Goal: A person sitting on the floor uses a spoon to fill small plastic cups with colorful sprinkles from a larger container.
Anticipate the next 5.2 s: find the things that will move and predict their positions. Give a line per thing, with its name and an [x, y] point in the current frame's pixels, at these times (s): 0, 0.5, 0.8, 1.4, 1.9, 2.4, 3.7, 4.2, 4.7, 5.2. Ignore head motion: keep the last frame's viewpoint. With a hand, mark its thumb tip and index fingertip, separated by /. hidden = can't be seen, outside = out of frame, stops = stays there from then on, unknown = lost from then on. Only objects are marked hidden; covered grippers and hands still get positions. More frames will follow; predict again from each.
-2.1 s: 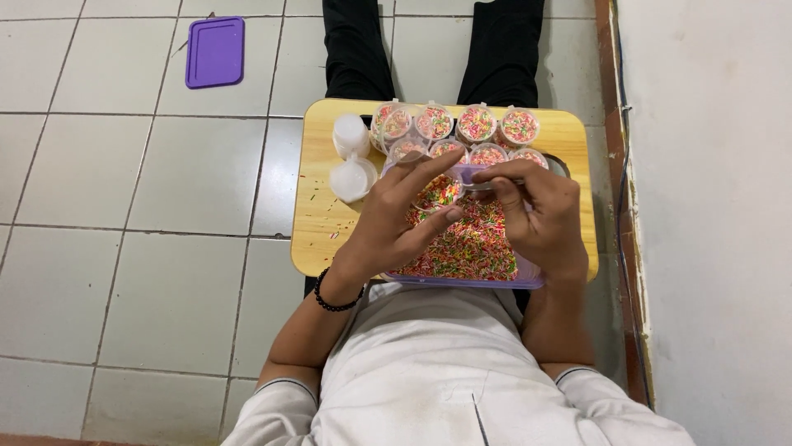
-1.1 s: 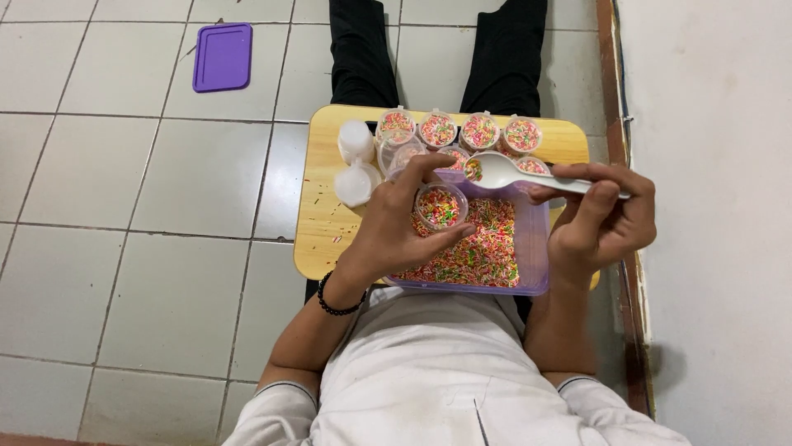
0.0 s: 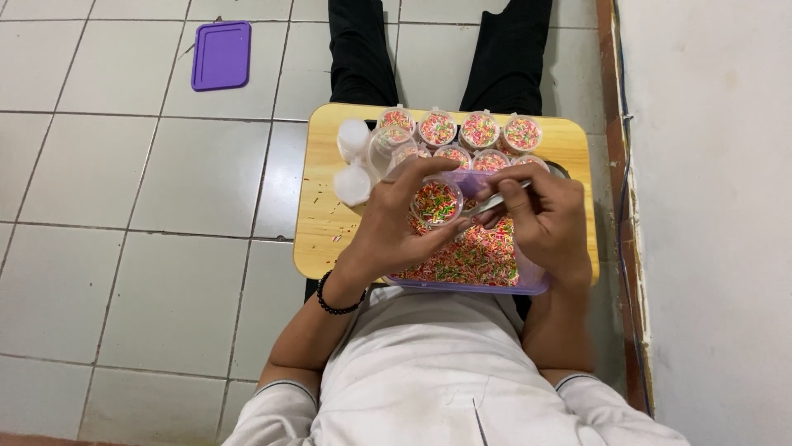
white plastic spoon: [486, 203] [543, 181] [530, 191] [478, 214] [520, 181] [537, 182] [476, 215] [481, 204] [483, 217] [514, 192]
left hand: [466, 223]/[461, 160] [473, 225]/[455, 155] [476, 236]/[464, 163] [470, 226]/[459, 149] [467, 215]/[450, 142] [476, 232]/[461, 161] [473, 232]/[474, 174] [472, 231]/[474, 174] [471, 228]/[471, 172] [469, 224]/[464, 164]
right hand: [504, 180]/[491, 182] [613, 168]/[585, 170] [611, 202]/[588, 190] [478, 194]/[464, 195] [581, 165]/[557, 161] [613, 184]/[589, 173] [464, 200]/[467, 212] [467, 199]/[461, 198] [473, 199]/[461, 196] [541, 170]/[531, 165]

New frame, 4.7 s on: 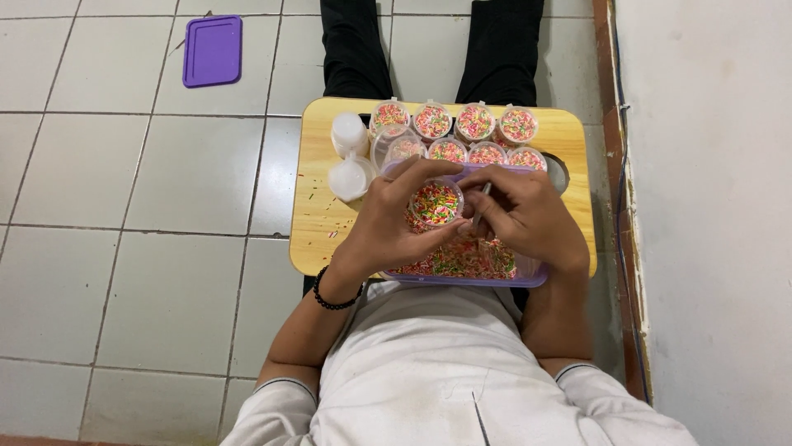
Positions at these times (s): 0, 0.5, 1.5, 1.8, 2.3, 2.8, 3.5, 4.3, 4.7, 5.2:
white plastic spoon: [479, 211] [509, 185] [531, 181] [471, 213] [513, 172] [537, 182] [474, 209] [543, 177] [522, 181] [526, 178]
left hand: [466, 223]/[466, 165] [465, 219]/[458, 158] [465, 214]/[453, 145] [468, 222]/[462, 154] [467, 219]/[459, 153] [468, 228]/[460, 161] [468, 222]/[462, 158] [471, 224]/[455, 162] [463, 215]/[447, 147] [466, 218]/[475, 179]
right hand: [469, 193]/[457, 190] [536, 162]/[526, 157] [576, 190]/[566, 174] [472, 192]/[464, 192] [554, 150]/[541, 148] [600, 196]/[584, 181] [466, 205]/[462, 209] [599, 173]/[584, 172] [575, 181]/[557, 173] [475, 198]/[465, 205]

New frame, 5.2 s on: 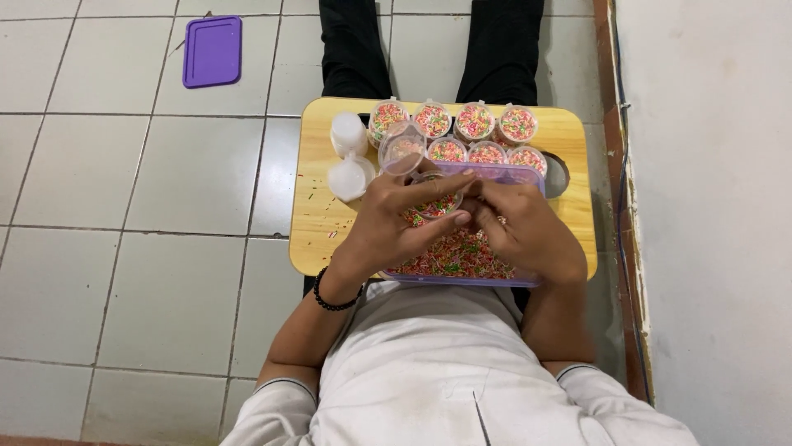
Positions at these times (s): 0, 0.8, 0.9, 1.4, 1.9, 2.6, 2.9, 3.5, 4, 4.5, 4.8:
white plastic spoon: [527, 177] [533, 171] [539, 174] [537, 174] [535, 171] [533, 167] [523, 186] [515, 181] [508, 178] [521, 189] [520, 170]
left hand: [466, 218]/[475, 178] [469, 216]/[455, 136] [470, 222]/[460, 142] [472, 220]/[467, 143] [469, 213]/[480, 175] [469, 218]/[455, 135] [472, 225]/[463, 143] [468, 215]/[475, 174] [470, 218]/[457, 136] [470, 225]/[461, 147] [469, 218]/[470, 149]
right hand: [475, 197]/[465, 204] [595, 164]/[576, 159] [603, 177]/[585, 166] [599, 181]/[582, 168] [472, 198]/[463, 207] [593, 162]/[577, 157] [588, 197]/[570, 182] [475, 195]/[467, 201] [548, 159]/[531, 159] [585, 190]/[569, 182] [576, 168]/[559, 159]

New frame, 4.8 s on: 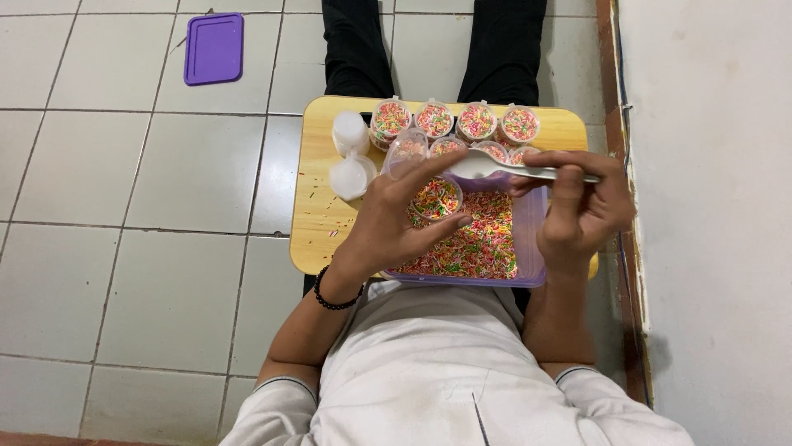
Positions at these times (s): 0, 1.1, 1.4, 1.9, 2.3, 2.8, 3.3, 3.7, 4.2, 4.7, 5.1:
white plastic spoon: [522, 170] [523, 168] [542, 168] [514, 173] [468, 214] [516, 177] [520, 190] [526, 172] [471, 214] [514, 180] [541, 177]
left hand: [471, 217]/[473, 148] [472, 217]/[471, 151] [472, 216]/[461, 149] [466, 210]/[465, 148] [457, 204]/[466, 160] [469, 210]/[470, 148] [474, 222]/[466, 155] [463, 207]/[464, 152] [467, 213]/[462, 144] [460, 200]/[441, 124] [471, 219]/[460, 149]
right hand: [579, 168]/[562, 159] [581, 154]/[559, 152] [607, 165]/[588, 165] [562, 163]/[543, 160] [470, 191]/[464, 199] [562, 156]/[546, 156] [592, 200]/[578, 189] [585, 161]/[567, 160] [469, 197]/[461, 204] [557, 161]/[542, 157] [600, 174]/[586, 171]

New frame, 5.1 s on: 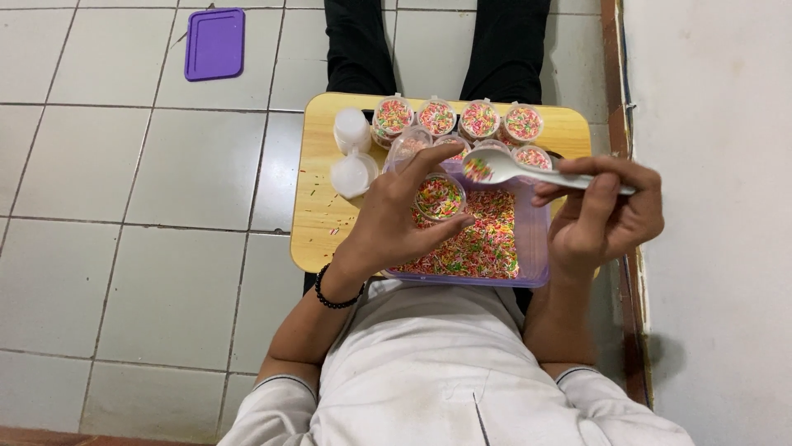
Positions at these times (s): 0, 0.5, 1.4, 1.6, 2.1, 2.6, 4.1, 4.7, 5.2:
white plastic spoon: [544, 176] [523, 167] [506, 180] [525, 170] [534, 182] [547, 169] [540, 164] [531, 169] [469, 211]
left hand: [474, 217]/[463, 147] [470, 215]/[468, 146] [469, 210]/[472, 155] [475, 211]/[471, 147] [473, 218]/[457, 138] [470, 215]/[448, 134] [466, 209]/[446, 139] [465, 208]/[448, 131] [465, 213]/[469, 166]
right hand: [605, 173]/[591, 170] [575, 155]/[564, 154] [530, 160]/[520, 158] [571, 154]/[559, 150] [591, 181]/[579, 176] [610, 172]/[597, 165] [596, 150]/[579, 149] [577, 160]/[570, 155] [478, 191]/[468, 186]

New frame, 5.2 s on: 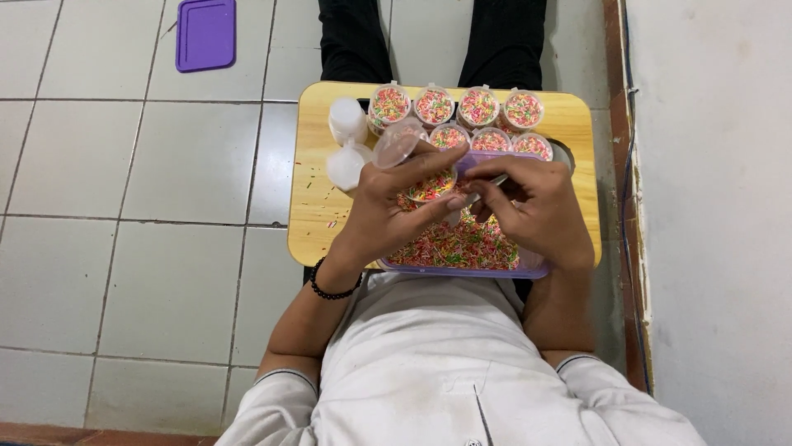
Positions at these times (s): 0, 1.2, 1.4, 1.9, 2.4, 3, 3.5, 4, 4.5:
white plastic spoon: [468, 201] [544, 153] [500, 165] [481, 184] [537, 167] [530, 162] [486, 176] [469, 196] hidden
left hand: [463, 203]/[467, 155] [466, 212]/[453, 136] [463, 203]/[468, 150] [462, 203]/[446, 121] [467, 210]/[455, 140] [465, 203]/[466, 156] [467, 206]/[477, 162] [463, 209]/[475, 155] [464, 205]/[476, 151]
right hand: [477, 180]/[466, 175] [597, 159]/[594, 152] [525, 152]/[517, 151] [495, 164]/[485, 157] [592, 159]/[584, 155] [582, 153]/[575, 149] [500, 157]/[492, 156] [463, 189]/[464, 187] [464, 184]/[463, 170]

